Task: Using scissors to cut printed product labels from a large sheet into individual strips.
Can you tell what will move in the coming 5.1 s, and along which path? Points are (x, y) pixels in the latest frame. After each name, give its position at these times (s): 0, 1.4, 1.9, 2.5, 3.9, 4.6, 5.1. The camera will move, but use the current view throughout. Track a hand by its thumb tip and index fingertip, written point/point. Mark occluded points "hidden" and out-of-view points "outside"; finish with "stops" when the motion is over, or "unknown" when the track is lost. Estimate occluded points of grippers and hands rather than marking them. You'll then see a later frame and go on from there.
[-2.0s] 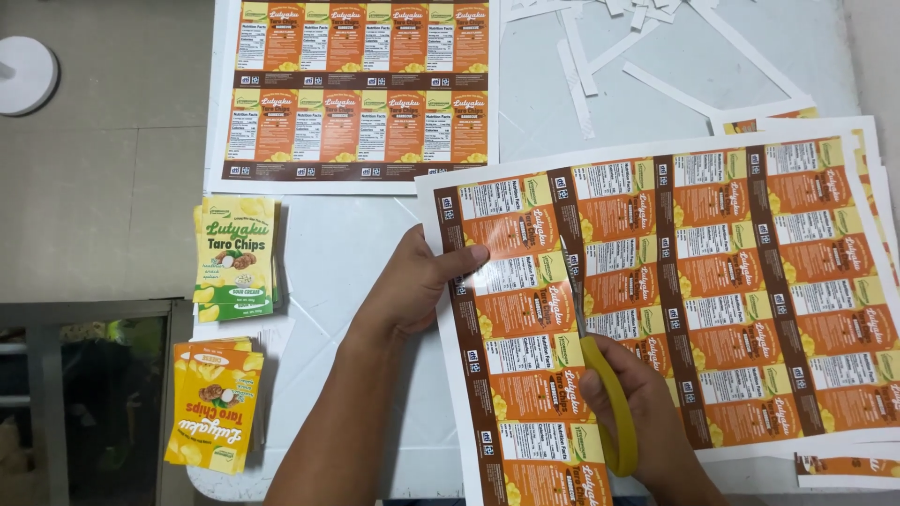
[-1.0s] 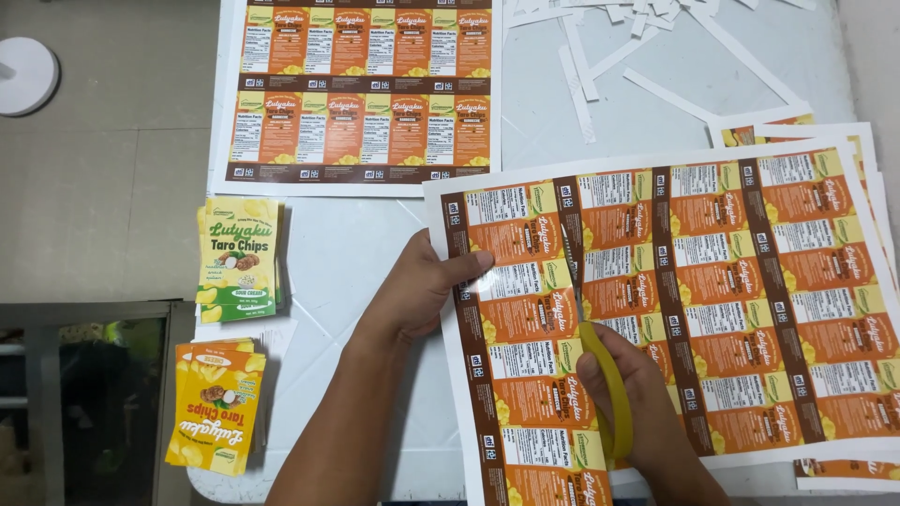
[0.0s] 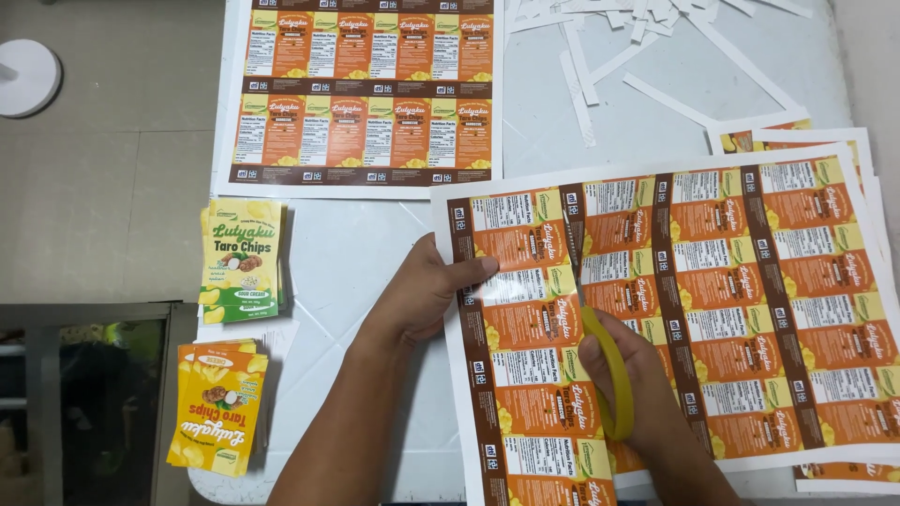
yellow-handled scissors: (589, 318) (586, 299) (584, 294) (580, 273) outside (806, 400) (770, 375)
large orange label sheet: (689, 313) (689, 312) (689, 314) (692, 317) (738, 345) (766, 344) (700, 323)
orange label strip: (523, 356) (523, 355) (523, 354) (524, 354) outside (849, 277) (849, 277)
left hand: (498, 267)/(506, 243) (499, 266)/(507, 243) (498, 266)/(505, 243) (516, 260)/(495, 243) (780, 243)/(686, 176) (630, 348)/(628, 342) (524, 294)/(503, 262)
right hand: (579, 332)/(574, 359) (574, 309)/(568, 337) (572, 306)/(562, 330) (579, 283)/(554, 301) outside/(852, 429) (795, 410)/(769, 389) (762, 388)/(727, 376)

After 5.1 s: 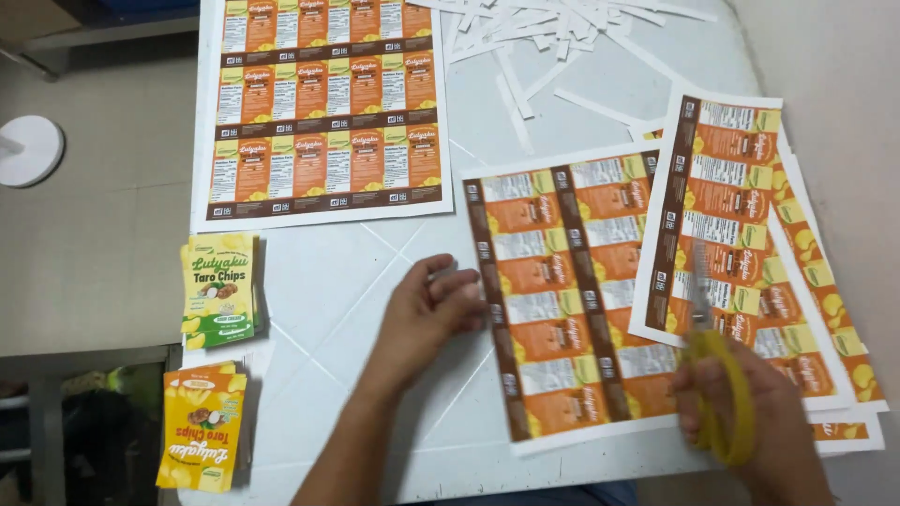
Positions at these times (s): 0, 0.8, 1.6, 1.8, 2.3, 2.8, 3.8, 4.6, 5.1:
yellow-handled scissors: (705, 340) (680, 354) (542, 410) (543, 421) (540, 414) (534, 403) stops
large orange label sheet: (626, 295) (509, 236) (488, 180) (482, 172) (491, 184) (494, 187) (496, 188) (496, 187) (506, 191)
left hand: (470, 287)/(454, 262) (389, 252)/(394, 239) (373, 229)/(376, 213) (369, 221)/(371, 203) (369, 225)/(371, 208) (371, 228)/(374, 209) (373, 229)/(376, 211) (374, 231)/(378, 215) (385, 236)/(390, 218)
right hand: (695, 352)/(671, 346) (686, 367)/(650, 362) (553, 460)/(524, 408) (557, 479)/(527, 420) (545, 461)/(521, 408) (541, 449)/(514, 400) (538, 444)/(520, 406) stops

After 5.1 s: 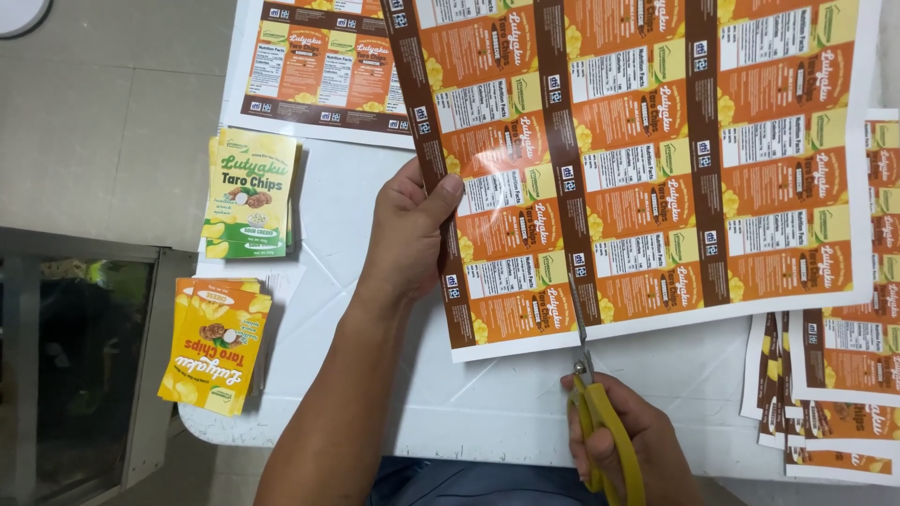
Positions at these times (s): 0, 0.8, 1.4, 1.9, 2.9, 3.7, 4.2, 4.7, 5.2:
yellow-handled scissors: (589, 388) (590, 379) (597, 363) (598, 357) (589, 368) (596, 366) (601, 366) (615, 376) (614, 378)
large orange label sheet: (623, 152) (625, 148) (641, 151) (637, 144) (633, 176) (625, 205) (634, 214) (640, 208) (644, 205)
left hand: (461, 176)/(466, 158) (463, 175)/(471, 156) (474, 184)/(481, 164) (473, 184)/(480, 164) (478, 197)/(490, 180) (509, 258)/(496, 196) (521, 267)/(510, 207) (527, 271)/(517, 209) (527, 272)/(518, 205)
right hand: (593, 432)/(560, 385) (587, 415)/(559, 375) (602, 396)/(578, 411) (596, 394)/(574, 394) (571, 393)/(572, 388) (590, 369)/(575, 402) (598, 372)/(571, 389) (596, 373)/(564, 342) (589, 377)/(567, 343)

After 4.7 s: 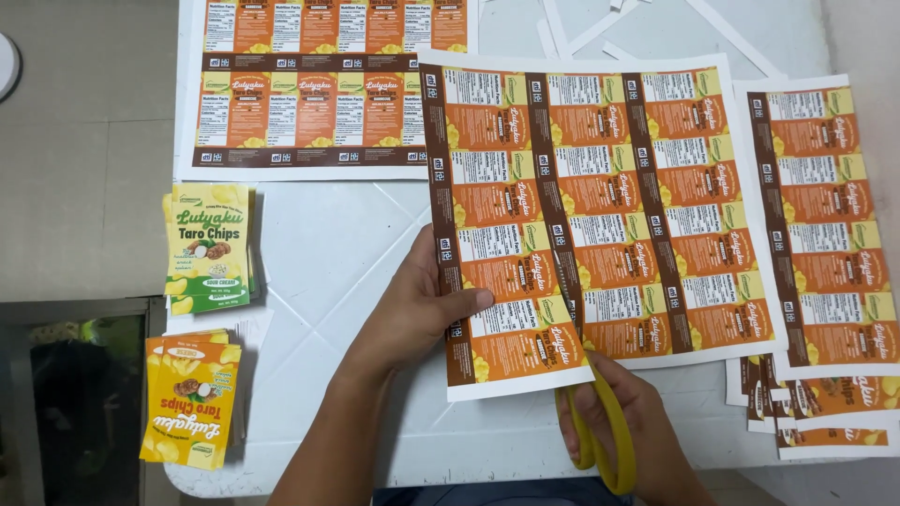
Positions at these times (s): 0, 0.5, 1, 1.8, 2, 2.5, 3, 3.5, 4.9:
large orange label sheet: (595, 216) (598, 213) (616, 226) (633, 202) (631, 202) (636, 204) (649, 229) (646, 226) (658, 257)
left hand: (492, 295)/(478, 230) (491, 295)/(478, 227) (481, 222)/(482, 190) (479, 237)/(489, 207) (478, 237)/(487, 207) (484, 243)/(495, 212) (498, 258)/(509, 223) (497, 256)/(511, 223) (499, 233)/(511, 199)
right hand: (575, 386)/(545, 355) (571, 389)/(549, 355) (569, 411)/(559, 363) (556, 437)/(565, 359) (558, 438)/(566, 358) (570, 425)/(572, 358) (572, 412)/(578, 342) (562, 411)/(563, 343) (582, 399)/(575, 335)

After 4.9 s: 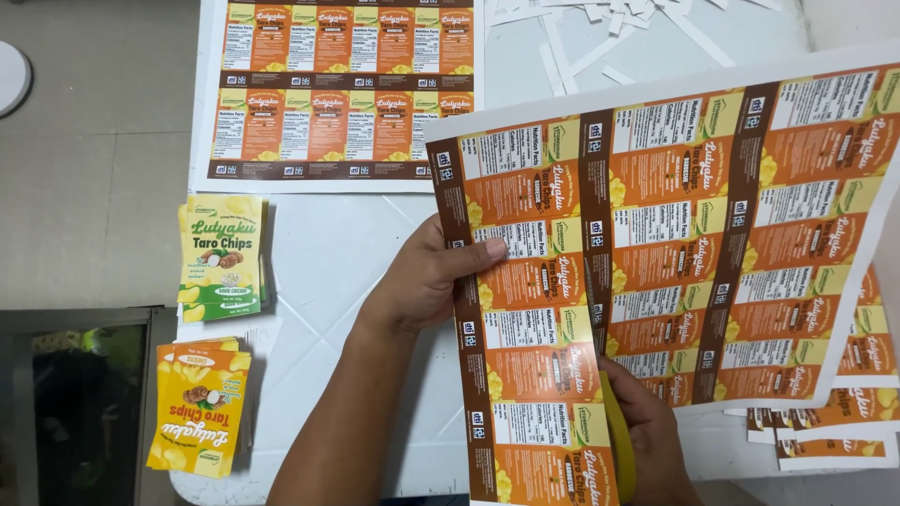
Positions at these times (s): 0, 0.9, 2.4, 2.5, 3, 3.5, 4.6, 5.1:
yellow-handled scissors: (607, 391) (608, 374) (609, 393) (614, 395) (606, 366) (605, 365) (609, 356) (608, 356)
large orange label sheet: (657, 274) (663, 290) (656, 299) (656, 299) (656, 313) (654, 312) (662, 329) (652, 329)
left hand: (503, 249)/(515, 217) (513, 262)/(525, 230) (496, 239)/(510, 218) (496, 242)/(512, 219) (501, 247)/(515, 225) (502, 246)/(517, 225) (515, 260)/(530, 246) (516, 261)/(531, 241)
right hand: (584, 413)/(577, 350) (591, 387)/(576, 344) (568, 411)/(569, 349) (571, 407)/(570, 346) (582, 389)/(574, 338) (574, 396)/(575, 336) (588, 373)/(574, 329) (574, 386)/(573, 330)

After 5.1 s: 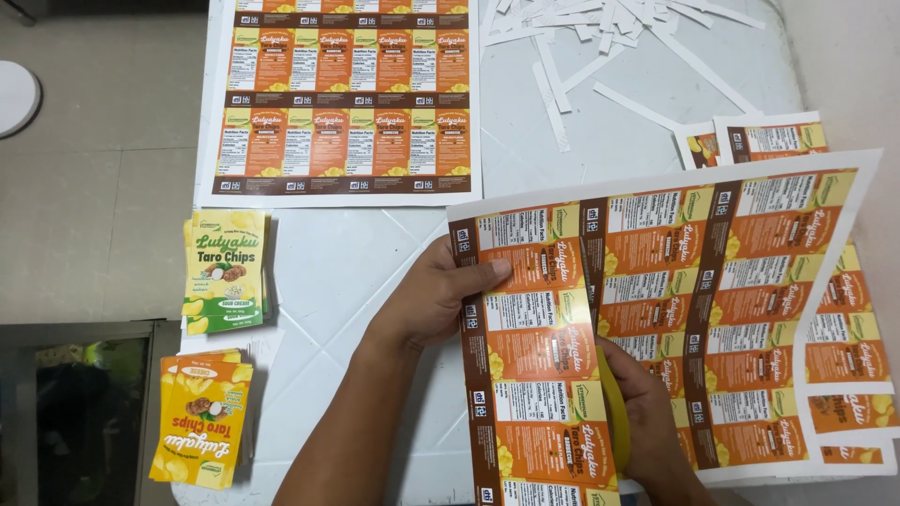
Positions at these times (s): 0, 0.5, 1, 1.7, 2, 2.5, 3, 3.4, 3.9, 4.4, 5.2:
yellow-handled scissors: (602, 363) (600, 360) (600, 349) (599, 348) (597, 344) (583, 321) (581, 320) (582, 323) (585, 329) (578, 317) (573, 308)
large orange label sheet: (643, 335) (643, 333) (644, 333) (643, 331) (641, 330) (628, 318) (626, 317) (628, 318) (630, 315) (644, 298) (663, 299)
left hand: (509, 270)/(524, 250) (513, 256)/(525, 257) (514, 259)/(525, 258) (511, 256)/(522, 256) (508, 254)/(520, 257) (493, 247)/(506, 249) (489, 245)/(501, 247) (488, 246)/(501, 245) (490, 247)/(500, 250) (483, 245)/(495, 246) (486, 245)/(490, 244)
right hand: (569, 393)/(568, 337) (585, 381)/(566, 345) (588, 368)/(563, 333) (565, 382)/(563, 331) (571, 369)/(560, 329) (571, 335)/(544, 307) (548, 342)/(539, 301) (546, 346)/(541, 300) (566, 336)/(543, 302) (550, 326)/(534, 287) (549, 323)/(534, 280)

